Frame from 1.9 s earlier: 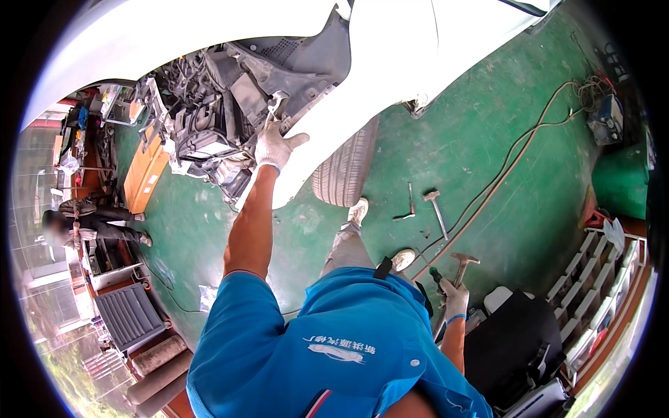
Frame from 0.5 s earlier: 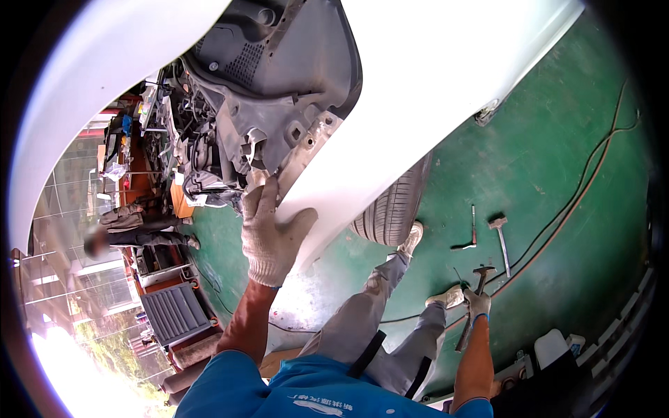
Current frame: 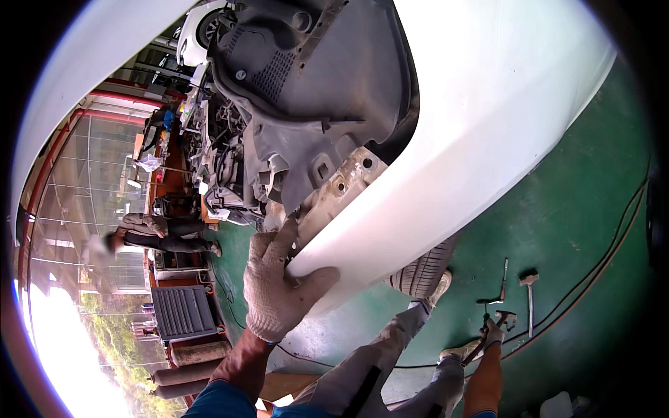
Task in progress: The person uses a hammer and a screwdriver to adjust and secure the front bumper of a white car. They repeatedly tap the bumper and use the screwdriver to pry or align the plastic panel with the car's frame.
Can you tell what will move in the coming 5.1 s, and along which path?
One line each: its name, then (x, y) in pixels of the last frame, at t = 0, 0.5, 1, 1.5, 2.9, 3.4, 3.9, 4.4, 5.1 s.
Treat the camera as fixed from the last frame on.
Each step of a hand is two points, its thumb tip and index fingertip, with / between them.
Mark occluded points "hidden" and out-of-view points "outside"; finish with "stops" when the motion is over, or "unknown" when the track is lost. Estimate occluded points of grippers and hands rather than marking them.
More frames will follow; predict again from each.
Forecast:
hammer with steel pipe handle: (489, 334) (501, 322) (492, 274) (468, 281) hidden hidden (503, 193) (555, 212) (500, 186)
screwdriver with green and black handle: (486, 319) (477, 329) hidden hidden (478, 314) stops
left hand: (337, 274)/(292, 221) (344, 274)/(293, 221) (338, 283)/(300, 224) (326, 277)/(294, 228) (332, 268)/(289, 233) (319, 253)/(283, 227) (208, 261)/(188, 245) (205, 252)/(198, 232) (249, 240)/(219, 232)
right hand: (489, 317)/(487, 326) (492, 324)/(493, 324) (477, 280)/(479, 274) (465, 247)/(469, 244) (481, 206)/(478, 188) (464, 183)/(456, 168) (514, 214)/(510, 196) (566, 224)/(546, 196) (547, 213)/(543, 205)

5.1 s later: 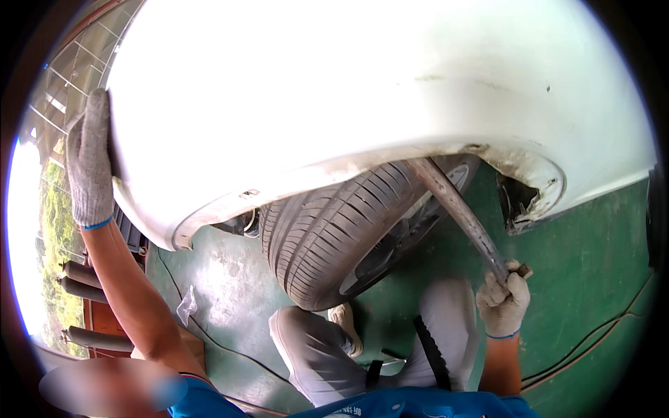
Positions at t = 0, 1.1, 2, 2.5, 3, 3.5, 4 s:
left hand: (101, 95)/(110, 100) (138, 142)/(144, 109) (125, 135)/(141, 108) (128, 136)/(141, 109) (137, 142)/(144, 106) (137, 145)/(144, 108) (138, 149)/(144, 107)
right hand: (514, 280)/(512, 268) (440, 227)/(431, 236) (393, 254)/(403, 239) (384, 248)/(406, 220) (449, 254)/(427, 250) (445, 252)/(426, 238) (391, 248)/(407, 223)

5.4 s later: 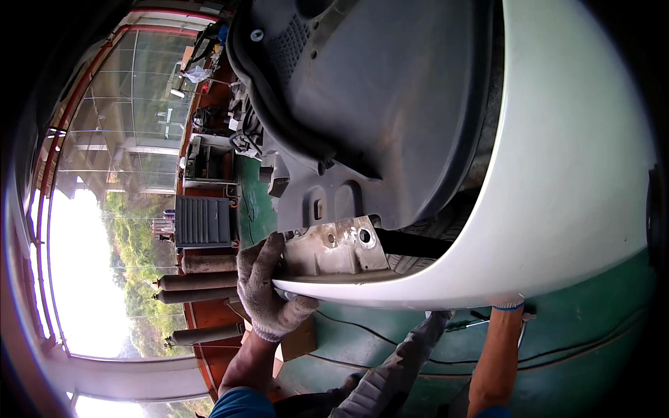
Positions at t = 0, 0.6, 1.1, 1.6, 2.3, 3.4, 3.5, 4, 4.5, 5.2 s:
hammer with steel pipe handle: (416, 246) (416, 248) hidden hidden hidden (488, 310) (481, 314) (457, 329) stops
left hand: (325, 300)/(274, 237) (323, 294)/(276, 237) (328, 283)/(282, 227) (341, 280)/(287, 213) (328, 287)/(281, 205) (321, 272)/(301, 218) (325, 273)/(308, 218) (319, 268)/(313, 216) (321, 257)/(312, 211) (322, 267)/(318, 197)
right hand: (486, 263)/(498, 243) (485, 264)/(499, 244) (519, 257)/(510, 249) (528, 248)/(521, 266) (533, 249)/(524, 268) (495, 324)/(490, 326) (487, 319)/(485, 322) (370, 277)/(382, 276) (343, 254)/(370, 265) (350, 259)/(375, 274)

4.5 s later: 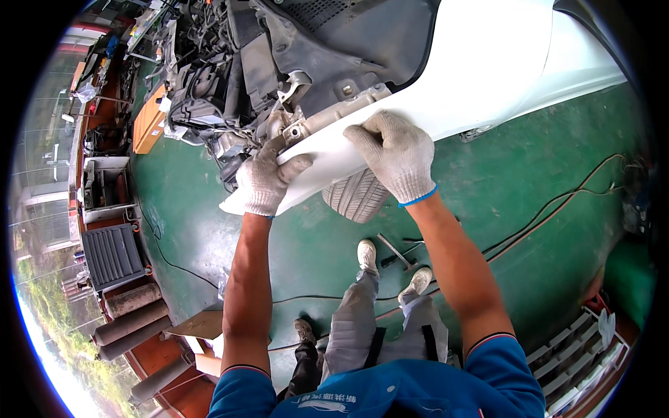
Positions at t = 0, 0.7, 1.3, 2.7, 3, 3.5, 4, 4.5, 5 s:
left hand: (315, 160)/(287, 139) (322, 162)/(292, 125) (315, 99)/(321, 73) (303, 161)/(286, 141) (326, 164)/(299, 141) (328, 158)/(294, 120) (322, 150)/(293, 113) (317, 153)/(291, 116) (316, 152)/(293, 119)
right hand: (351, 132)/(368, 137) (356, 134)/(373, 141) (342, 136)/(355, 143) (341, 120)/(353, 130) (349, 123)/(360, 138) (350, 123)/(361, 140) (348, 119)/(362, 134) (328, 116)/(345, 128) (326, 116)/(342, 127)

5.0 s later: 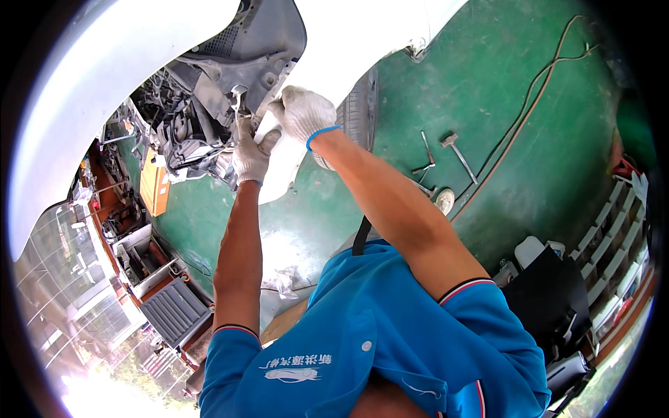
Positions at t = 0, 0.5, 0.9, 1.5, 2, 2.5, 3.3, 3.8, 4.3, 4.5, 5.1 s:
left hand: (280, 131)/(254, 118) (279, 127)/(255, 117) (281, 128)/(257, 118) (285, 123)/(256, 110) (288, 119)/(255, 104) (288, 122)/(255, 107) (281, 120)/(251, 107) (268, 126)/(235, 116) (273, 136)/(231, 133) (274, 133)/(234, 125) (278, 126)/(235, 123)
right hand: (269, 103)/(287, 104) (273, 104)/(284, 100) (273, 105)/(290, 99) (278, 98)/(300, 90) (397, 149)/(401, 142) (475, 233)/(476, 239) (476, 233)/(475, 233) (474, 197)/(473, 199) (496, 145)/(495, 150) (490, 161)/(491, 164) (499, 166)/(498, 168)

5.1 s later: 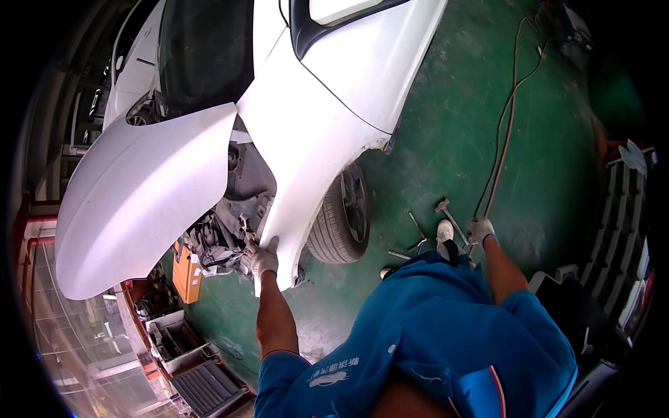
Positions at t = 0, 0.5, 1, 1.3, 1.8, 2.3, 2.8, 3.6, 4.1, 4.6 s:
left hand: (277, 238)/(248, 237) (276, 238)/(244, 243) (285, 238)/(257, 247) (287, 238)/(254, 245) (289, 239)/(256, 247) (285, 236)/(253, 244) (276, 240)/(250, 253) (282, 244)/(251, 247) (286, 245)/(257, 248) (282, 247)/(256, 252)
right hand: (468, 225)/(469, 228) (461, 234)/(462, 237) (342, 118)/(348, 94) (302, 96)/(310, 76) (300, 79)/(310, 58) (314, 92)/(319, 69) (460, 242)/(463, 249) (456, 222)/(455, 222) (461, 239)/(462, 240) (445, 236)/(446, 238)

